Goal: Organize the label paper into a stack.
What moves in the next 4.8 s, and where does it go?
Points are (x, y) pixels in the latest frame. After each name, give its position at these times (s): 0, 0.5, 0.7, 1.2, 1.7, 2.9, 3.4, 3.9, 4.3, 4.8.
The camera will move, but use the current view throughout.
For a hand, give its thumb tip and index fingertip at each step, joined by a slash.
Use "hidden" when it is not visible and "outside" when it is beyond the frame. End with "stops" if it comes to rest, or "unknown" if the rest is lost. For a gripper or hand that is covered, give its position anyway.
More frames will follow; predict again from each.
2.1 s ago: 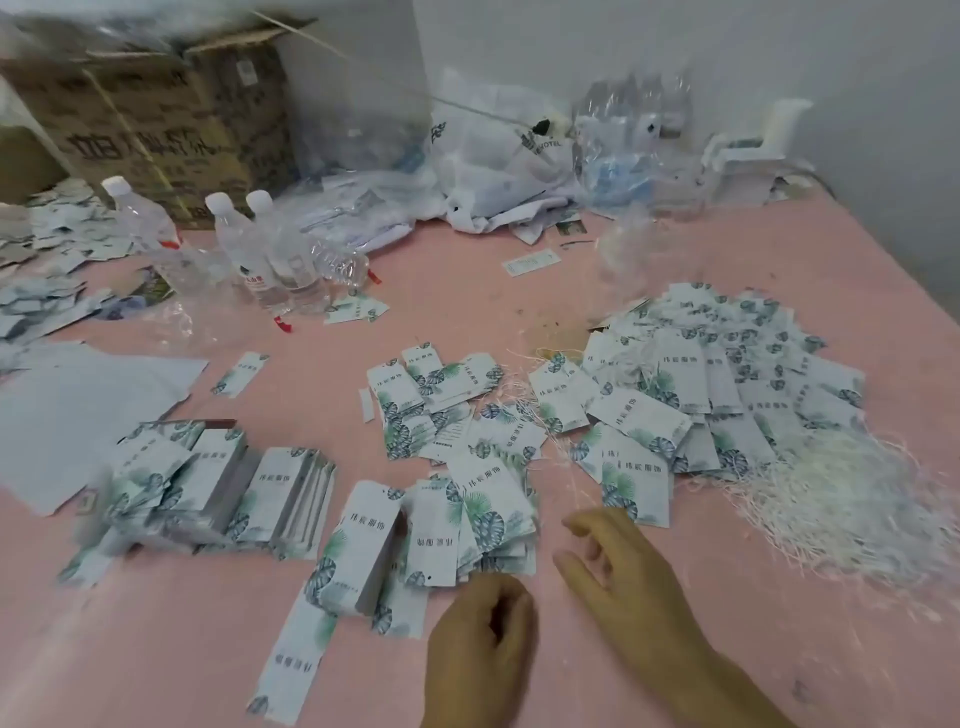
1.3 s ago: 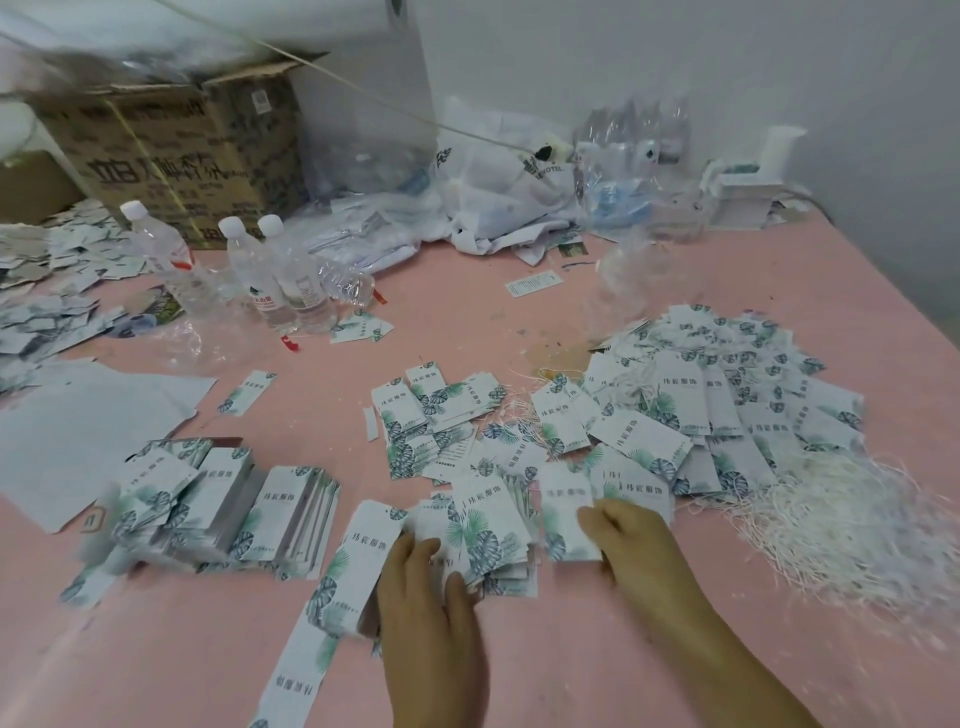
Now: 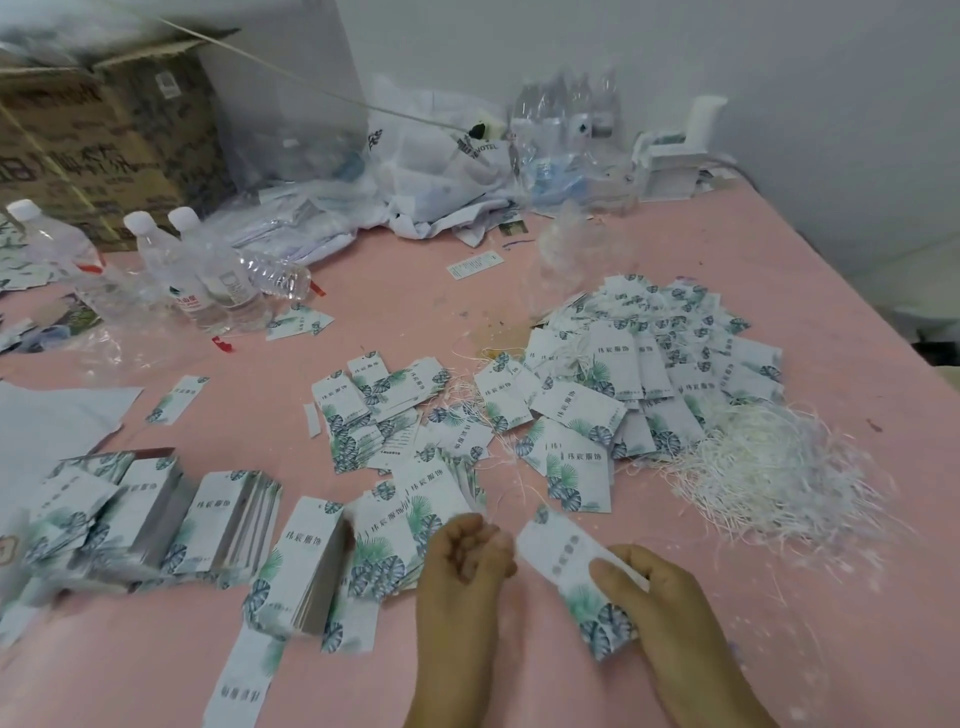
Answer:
white leaf-print label: (578, 578) (606, 560) (562, 597) (558, 612) (560, 609) (555, 622) (556, 633) (568, 653) (589, 671) (619, 681)
white leaf-print label: (473, 579) (537, 591) (536, 618) (516, 572) (510, 570) (496, 580) (499, 591) (508, 599) (527, 595) (551, 592)
thin white tag string: hidden hidden (636, 543) (636, 543) (625, 557) (560, 572) (570, 574) (560, 575) (563, 590) (588, 595)
left hand: (519, 544)/(493, 524) (535, 568)/(557, 557) (522, 554)/(571, 560) (544, 592)/(556, 570) (547, 590)/(556, 568) (555, 595)/(536, 552) (555, 598)/(546, 563) (539, 587)/(562, 571) (588, 614)/(566, 583) (596, 597)/(575, 575)
right hand: (584, 574)/(574, 576) (620, 575)/(613, 565) (576, 609)/(584, 595) (673, 551)/(667, 533) (634, 551)/(622, 556) (547, 579)/(537, 562) (549, 570)/(545, 573) (555, 578)/(556, 581) (567, 600)/(564, 600) (601, 621)/(595, 599)

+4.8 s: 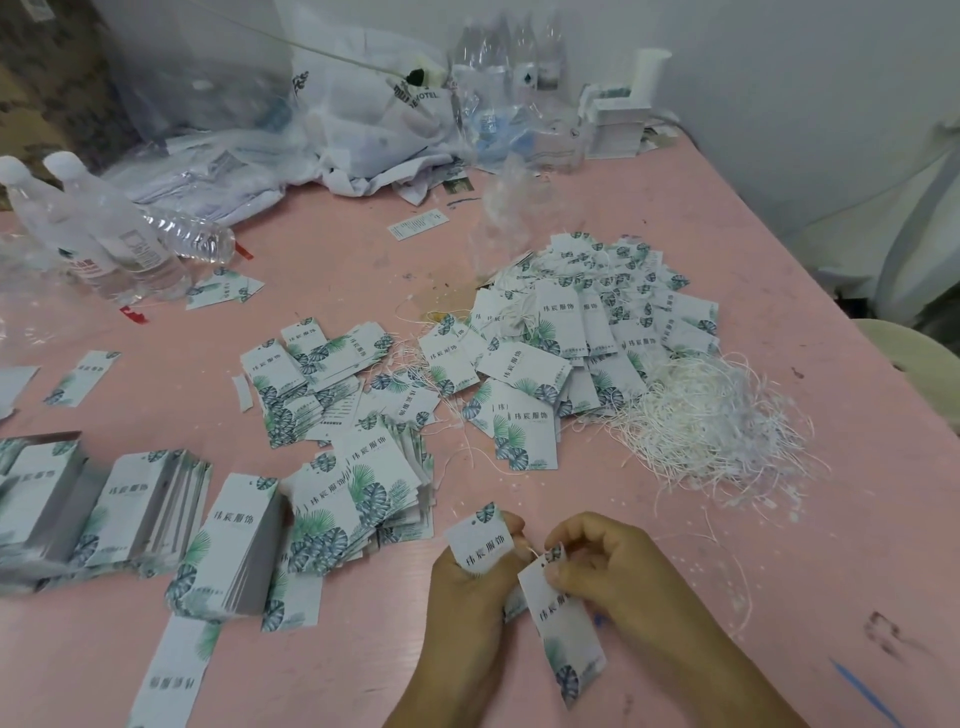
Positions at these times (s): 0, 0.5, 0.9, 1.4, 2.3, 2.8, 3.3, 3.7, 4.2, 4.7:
white leaf-print label: (562, 627) (652, 625) (637, 583) (653, 600) stops
white leaf-print label: (485, 549) (497, 548) (503, 555) (479, 556) (500, 554) (514, 558) (533, 595) (522, 600) (521, 585) (531, 500)
thin white tag string: (533, 549) (576, 544) (553, 550) (517, 548) hidden hidden hidden (493, 548) (482, 524) (585, 515)
left hand: (540, 551)/(521, 531) (543, 536)/(525, 512) (550, 552)/(532, 522) (531, 551)/(517, 528) (514, 565)/(523, 534) (516, 564)/(529, 528) (521, 546)/(514, 549) (485, 537)/(493, 552) (448, 508)/(469, 525) (507, 507)/(513, 510)
right hand: (545, 573)/(540, 552) (635, 559)/(629, 554) (634, 540)/(623, 517) (522, 563)/(517, 540) (514, 538)/(513, 540) (530, 533)/(529, 534) (521, 551)/(524, 555) (598, 507)/(590, 499) (591, 529)/(597, 540) (582, 525)/(594, 526)

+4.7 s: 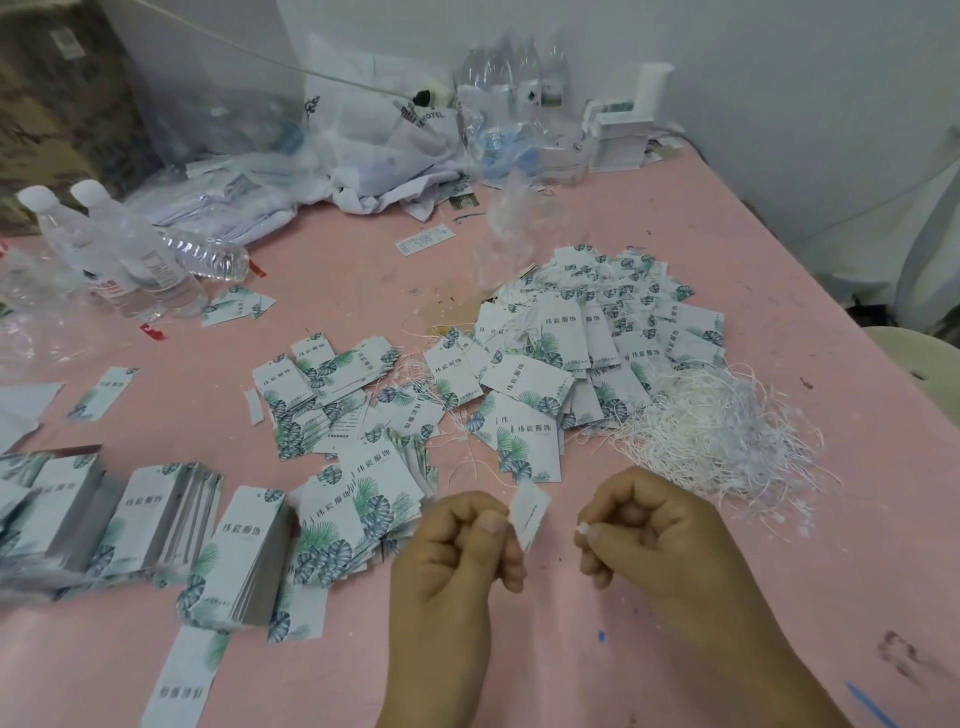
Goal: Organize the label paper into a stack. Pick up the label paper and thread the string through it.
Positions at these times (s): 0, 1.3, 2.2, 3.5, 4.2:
white leaf-print label: (526, 513) (510, 527) hidden hidden hidden
thin white tag string: (581, 528) (547, 559) (563, 561) hidden hidden
loose stack of leaf-print labels: (362, 504) (362, 504) (362, 504) (362, 504) (435, 477)
left hand: (502, 521)/(508, 523) (534, 561)/(553, 555) (570, 562)/(566, 570) (439, 564)/(437, 538) (430, 515)/(415, 488)
right hand: (581, 539)/(591, 540) (545, 555)/(539, 546) (530, 558)/(509, 537) (392, 473)/(421, 436) (450, 477)/(474, 428)

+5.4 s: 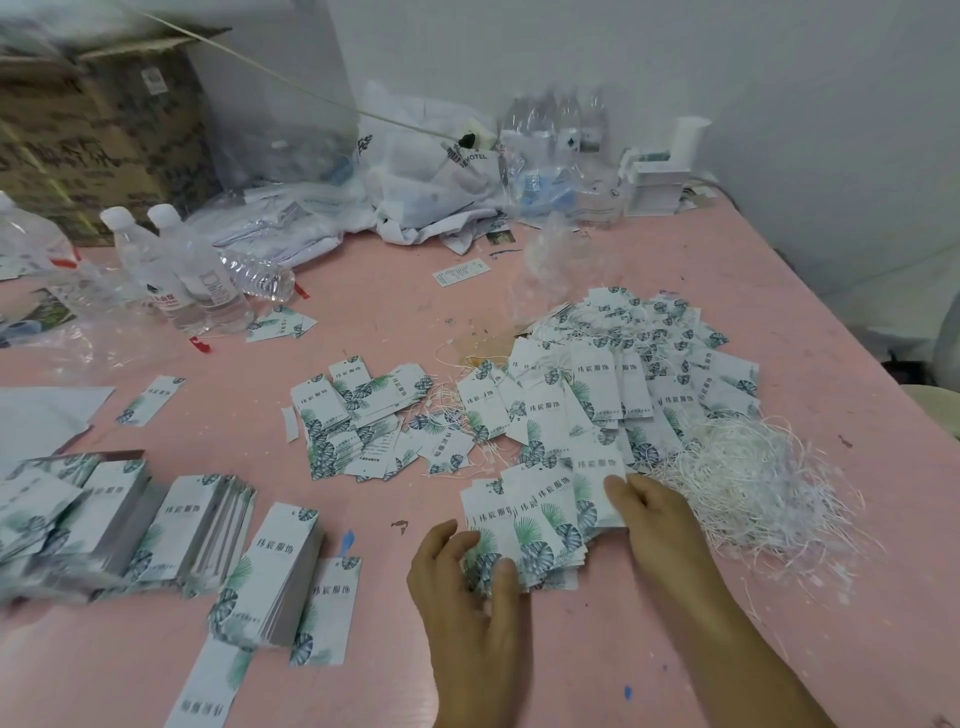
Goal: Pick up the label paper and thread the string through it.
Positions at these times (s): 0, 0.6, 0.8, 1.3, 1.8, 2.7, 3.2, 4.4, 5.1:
loose stack of leaf-print labels: (537, 522) (531, 513) (531, 513) (530, 512) (540, 503) (535, 510) stops
white leaf-print label: (492, 548) (501, 593) (484, 608) (482, 611) (465, 613) (500, 599) (481, 617) (446, 590) (459, 595)
white leaf-print label with text on back: hidden hidden hidden hidden hidden (560, 560) (558, 490) hidden hidden
left hand: (512, 561)/(489, 536) (480, 579)/(516, 580) (486, 612)/(499, 583) (476, 613)/(486, 586) (465, 614)/(478, 586) (492, 598)/(484, 546) (474, 585)/(485, 562) (452, 590)/(459, 550) (459, 597)/(469, 554)
right hand: (605, 480)/(614, 515) (502, 571)/(524, 592) (520, 559)/(513, 555) (552, 544)/(541, 509) (514, 582)/(491, 532) (593, 564)/(567, 539) (607, 550)/(590, 498) (498, 593)/(489, 545) (493, 588)/(496, 527)

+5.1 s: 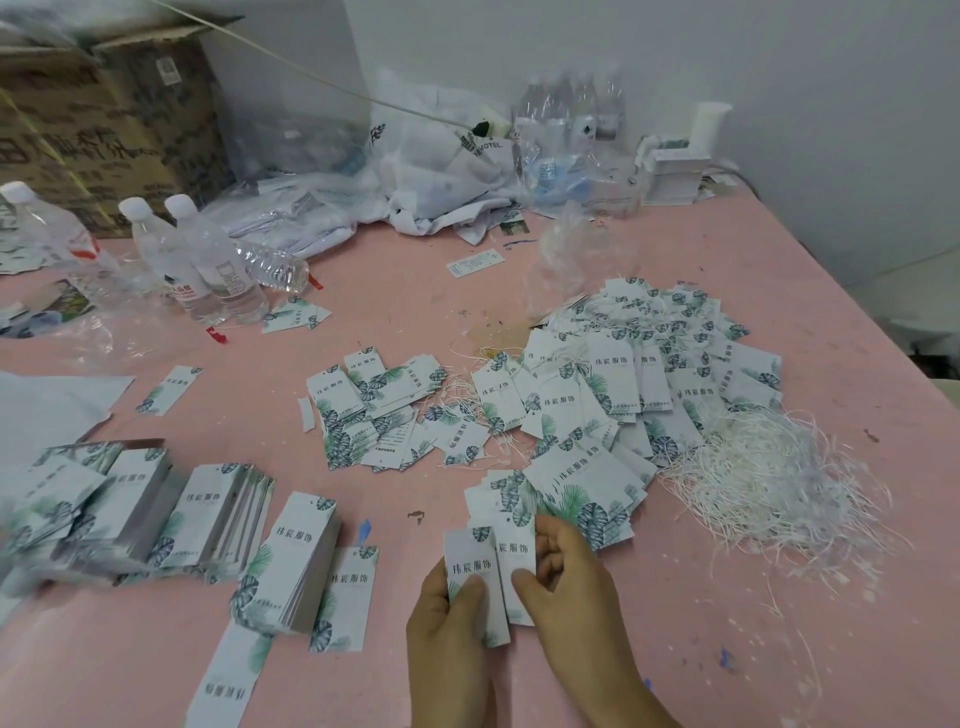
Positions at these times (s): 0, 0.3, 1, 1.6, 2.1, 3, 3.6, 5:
white leaf-print label: (477, 585) (477, 581) (460, 579) (505, 587) (547, 589) hidden hidden hidden
white leaf-print label: hidden hidden (598, 481) (573, 562) (576, 650) (581, 636) (576, 641) (578, 651)
thin white tag string: hidden hidden hidden hidden hidden hidden (751, 471) outside
left hand: (477, 587)/(487, 546) (480, 587)/(483, 538) (461, 577)/(471, 546) (509, 580)/(516, 547) (582, 619)/(579, 579) (600, 625)/(587, 555) (588, 607)/(569, 558) (593, 623)/(567, 569)
right hand: (511, 579)/(515, 519) (508, 585)/(500, 548) (606, 480)/(602, 451) (581, 556)/(570, 537) (563, 630)/(596, 623) (713, 512)/(716, 522) (755, 479)/(747, 477) outside

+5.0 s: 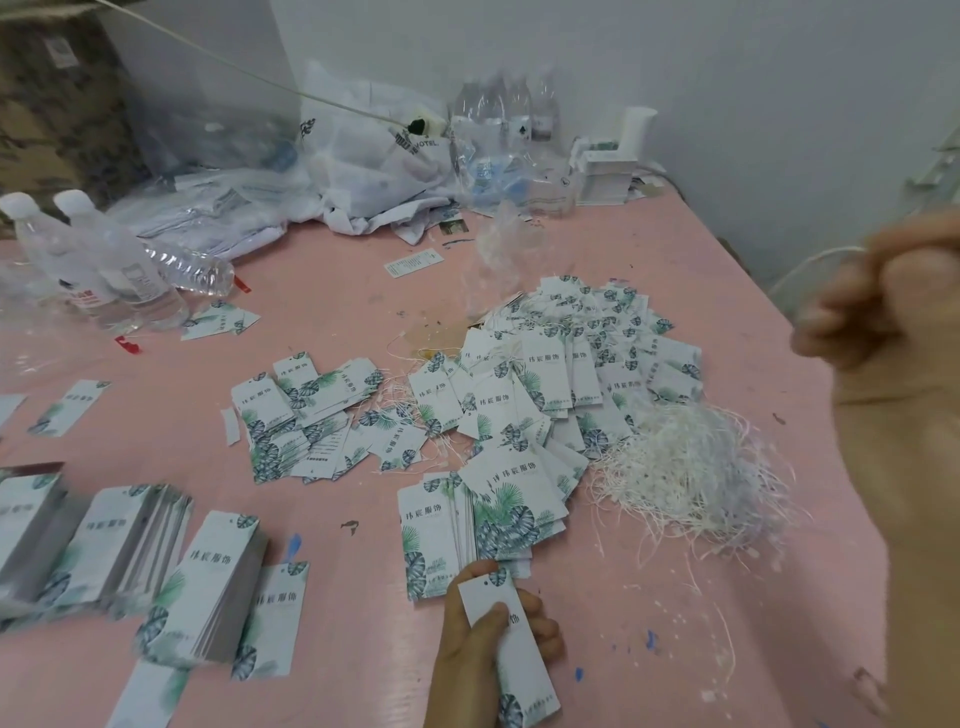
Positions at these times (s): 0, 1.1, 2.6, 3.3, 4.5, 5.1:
white leaf-print label: hidden (464, 593) (458, 588) (440, 592) (476, 589) (483, 594)
white leaf-print label: (510, 648) (511, 624) (510, 656) (520, 648) hidden hidden
thin white tag string: (818, 261) (522, 557) (521, 580) (521, 588) (539, 573) (539, 573)
left hand: (524, 619)/(501, 566) (506, 595)/(497, 551) (494, 603)/(514, 577) (484, 584)/(474, 562) (500, 587)/(502, 565) (512, 602)/(512, 559)
right hand: (925, 254)/(867, 239) (518, 565)/(509, 551) (510, 596)/(519, 583) (545, 570)/(534, 567) (494, 582)/(504, 587) (501, 578)/(503, 580)

